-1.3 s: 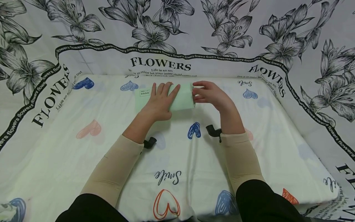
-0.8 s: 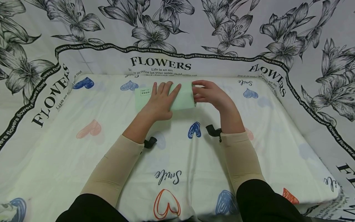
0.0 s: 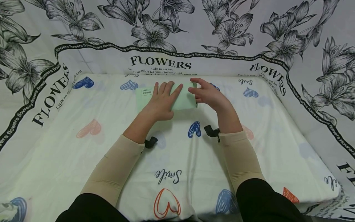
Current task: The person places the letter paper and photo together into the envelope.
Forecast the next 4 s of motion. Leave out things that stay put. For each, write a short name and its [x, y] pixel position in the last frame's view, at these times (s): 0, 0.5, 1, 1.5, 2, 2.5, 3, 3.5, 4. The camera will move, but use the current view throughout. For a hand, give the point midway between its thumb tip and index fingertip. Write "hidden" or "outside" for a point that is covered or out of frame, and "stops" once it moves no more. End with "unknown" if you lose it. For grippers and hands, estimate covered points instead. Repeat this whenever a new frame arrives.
light green envelope: [166, 98] [167, 98] [167, 98] [168, 100] [168, 104] [167, 109] [166, 112] [165, 113] [160, 109]
right hand: [186, 84] [184, 84] [194, 81] [209, 76] [207, 80] [204, 81] stops

